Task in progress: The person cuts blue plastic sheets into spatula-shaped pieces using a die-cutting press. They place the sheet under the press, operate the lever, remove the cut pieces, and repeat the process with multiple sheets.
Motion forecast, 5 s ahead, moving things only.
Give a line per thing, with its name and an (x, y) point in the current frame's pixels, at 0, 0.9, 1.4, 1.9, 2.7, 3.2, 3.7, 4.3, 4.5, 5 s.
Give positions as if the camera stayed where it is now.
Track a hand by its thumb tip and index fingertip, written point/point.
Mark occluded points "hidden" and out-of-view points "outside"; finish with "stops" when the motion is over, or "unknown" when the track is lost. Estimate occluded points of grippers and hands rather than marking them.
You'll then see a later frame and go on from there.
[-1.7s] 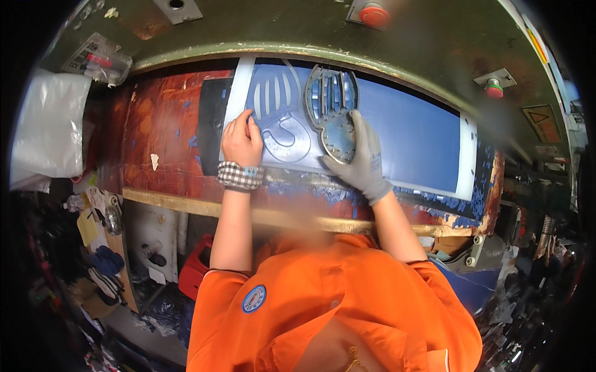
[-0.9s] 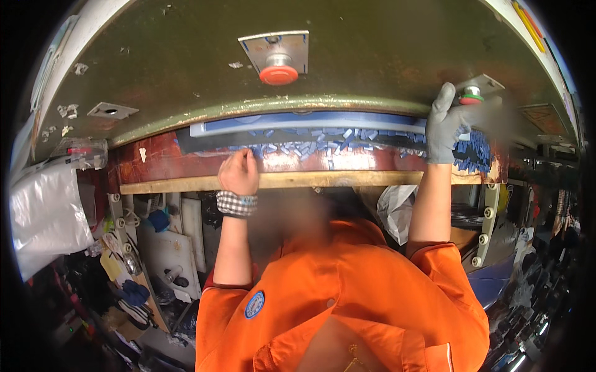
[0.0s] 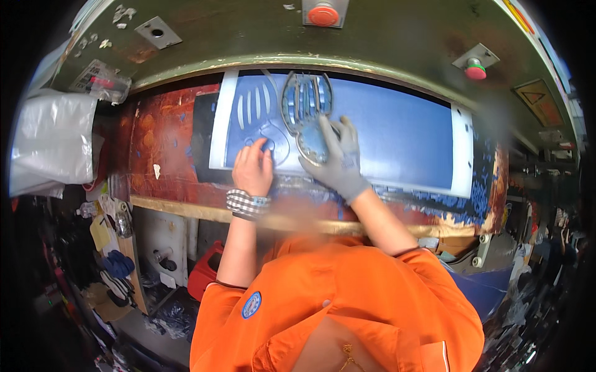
metal cutting die: (309, 115) (368, 148) (361, 150) (364, 180) (364, 180) (349, 234) (361, 270) (382, 283) (387, 271) (410, 257)
red wooden sliding table: (298, 203) (298, 203) (298, 203) (328, 234) (335, 257) (315, 337) (315, 337) (315, 337) (315, 337) (336, 265)
left hand: (265, 153)/(264, 143) (289, 162)/(276, 141) (280, 151)/(280, 141) (291, 221)/(293, 214) (293, 238)/(288, 238) (293, 268)/(295, 263) (344, 271)/(341, 271) (310, 267)/(311, 254) (297, 268)/(301, 261) (300, 245)/(303, 241)
right hand: (306, 156)/(322, 116) (361, 198)/(391, 157) (357, 191)/(390, 156) (457, 188)/(506, 210) (371, 258)/(374, 254) (338, 274)/(368, 258) (356, 308)/(384, 274) (368, 293)/(399, 286) (371, 280)/(407, 269) (448, 206)/(500, 220)

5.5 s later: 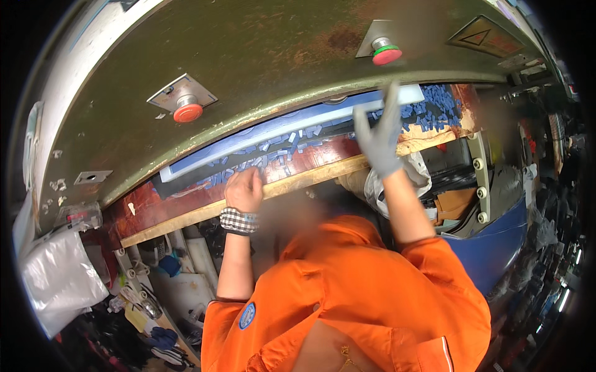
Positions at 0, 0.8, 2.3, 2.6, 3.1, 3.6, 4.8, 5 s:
metal cutting die: (337, 100) (347, 142) (371, 156) (358, 156) (378, 151) (391, 155) (391, 155) (387, 171)
blue plastic sheet: (284, 127) (284, 127) (284, 127) (284, 127) (284, 127) (284, 127) (284, 127) (314, 220)
red wooden sliding table: (298, 166) (313, 243) (356, 259) (356, 259) (356, 259) (337, 240) (344, 263) (350, 314)
left hand: (256, 171)/(255, 170) (281, 236)/(279, 234) (315, 188)/(314, 175) (312, 186)/(312, 175) (314, 236)/(319, 227) (299, 251)/(302, 245) (279, 273)/(277, 275) (218, 270)/(205, 265)
right hand: (352, 110)/(384, 88) (348, 175)/(362, 141) (388, 200)/(415, 172) (386, 203)/(417, 175) (394, 191)/(429, 166) (440, 176)/(485, 172) (405, 250)/(421, 238) (400, 241)/(426, 214)

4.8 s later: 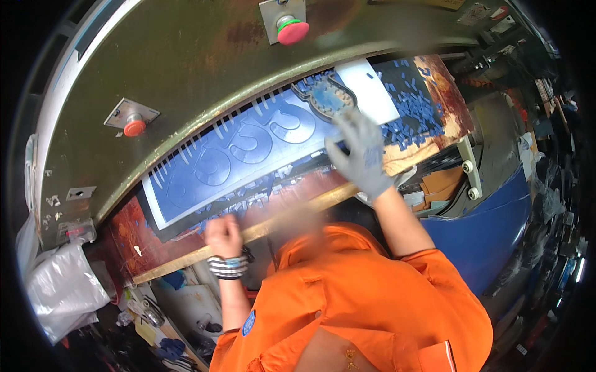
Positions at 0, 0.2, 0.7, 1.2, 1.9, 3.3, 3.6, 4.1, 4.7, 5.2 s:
metal cutting die: (326, 96) (328, 105) (352, 155) (363, 139) (428, 152) (436, 172) stops
blue plastic sheet: (247, 151) (253, 161) (266, 181) (274, 184) (274, 184) (275, 181) (275, 187) (269, 183) (258, 194) (255, 192)
stack of blue slotted cut pieces: hidden hidden hidden hidden (351, 165) (250, 175) (174, 174) (207, 204) (230, 241) (121, 219)
red wooden sliding table: (293, 193) (284, 244) stops
left hand: (229, 218)/(229, 221) (180, 230)/(169, 228) (184, 271)/(186, 282) (370, 167)/(360, 171) (372, 221)/(379, 198) (215, 170)/(202, 168) (153, 178)/(151, 169) (155, 212)/(168, 207) (269, 262)/(256, 247) (82, 251)/(84, 240)
right hand: (330, 142)/(338, 119) (332, 142)/(341, 100) (357, 203)/(373, 162) (383, 196)/(396, 157) (422, 189)/(438, 171) (365, 217)/(341, 223) (355, 227)/(336, 225) (326, 232)/(311, 236) (271, 275)/(258, 255) (278, 272)/(269, 251)

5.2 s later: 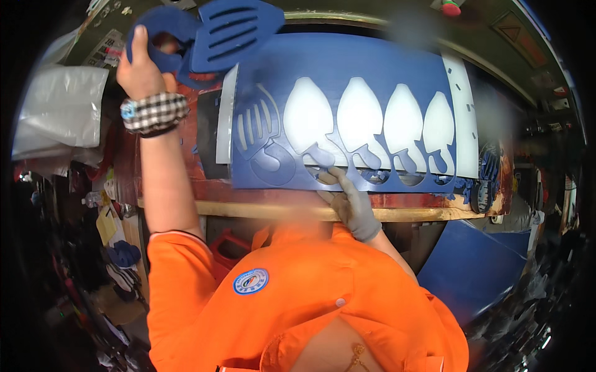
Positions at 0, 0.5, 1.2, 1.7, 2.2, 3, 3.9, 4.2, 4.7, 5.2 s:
blue plastic sheet: (340, 112) (335, 113) (339, 103) (332, 100) (335, 103) (342, 105) (320, 111) (268, 111) (256, 123) (338, 103)
stack of blue slotted cut pieces: (210, 39) (252, 130) (165, 93) (125, 119) (115, 127) (163, 147) stops
left hand: (141, 32)/(151, 28) (280, 171)/(272, 144) (124, 92)/(128, 104) (102, 100)/(106, 93) (126, 122)/(117, 114) (247, 140)/(243, 146) (280, 202)/(273, 196) (227, 194)/(224, 190) (229, 194)/(231, 189) (258, 194)/(248, 165)
right hand: (338, 189)/(334, 166) (291, 172)/(267, 170) (295, 180)/(289, 194) (300, 178)/(292, 193) (352, 180)/(337, 189) (459, 179)/(465, 164) (396, 156)/(403, 149) (291, 162)/(302, 151) (261, 189)/(260, 176) (377, 208)/(392, 199)

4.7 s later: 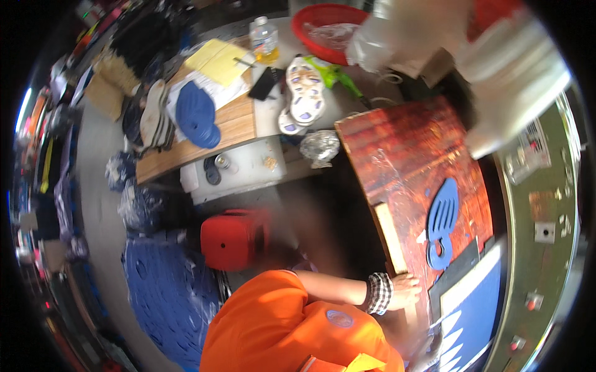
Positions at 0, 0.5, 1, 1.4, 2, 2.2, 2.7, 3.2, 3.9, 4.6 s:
metal cutting die: outside outside outside outside outside outside outside outside (503, 319) (486, 287)
blue plastic sheet: (470, 316) (464, 318) (460, 315) (445, 287) (448, 286) (448, 286) (451, 304) (475, 316) stops
left hand: (408, 304)/(410, 300) (414, 322)/(437, 311) (460, 258)/(460, 240) (455, 253)/(454, 241) (454, 255)/(453, 241) (454, 253)/(452, 239) (464, 273)/(474, 264) (464, 363)/(469, 360) (465, 292)/(474, 283) (459, 279)/(472, 269)
right hand: (432, 336)/(441, 333) (419, 371)/outside (439, 371)/(437, 369) outside outside outside outside outside/(460, 370) (484, 327)/(491, 314) (455, 304)/(481, 297)

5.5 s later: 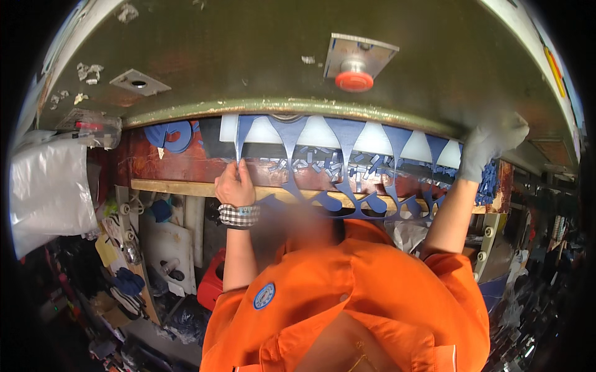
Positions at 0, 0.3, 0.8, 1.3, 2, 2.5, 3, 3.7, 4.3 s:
metal cutting die: (287, 117) (287, 117) (287, 117) (270, 161) (302, 182) (334, 176) (329, 137) stops
blue plastic sheet: (345, 135) (345, 138) (349, 147) (357, 200) (357, 200) (357, 200) (363, 155) (345, 130) (363, 154)
red wooden sliding table: (312, 179) (316, 164) (315, 181) (288, 278) (288, 278) (288, 278) (314, 219) (327, 170) (319, 220)
left hand: (242, 160)/(239, 164) (240, 150)/(239, 153) (239, 172)/(237, 170) (252, 195)/(245, 182) (263, 184)/(263, 184) (251, 183)/(239, 169) (235, 142)/(231, 131) (232, 149)/(234, 153) (234, 198)/(236, 197)
right hand: (487, 109)/(523, 122) (452, 145)/(492, 149) (396, 195)/(396, 187) (267, 206)/(278, 168) (316, 228)/(333, 173) (338, 216)/(357, 182) (370, 160)/(409, 131) (430, 136)/(460, 132) (386, 192)/(397, 179)

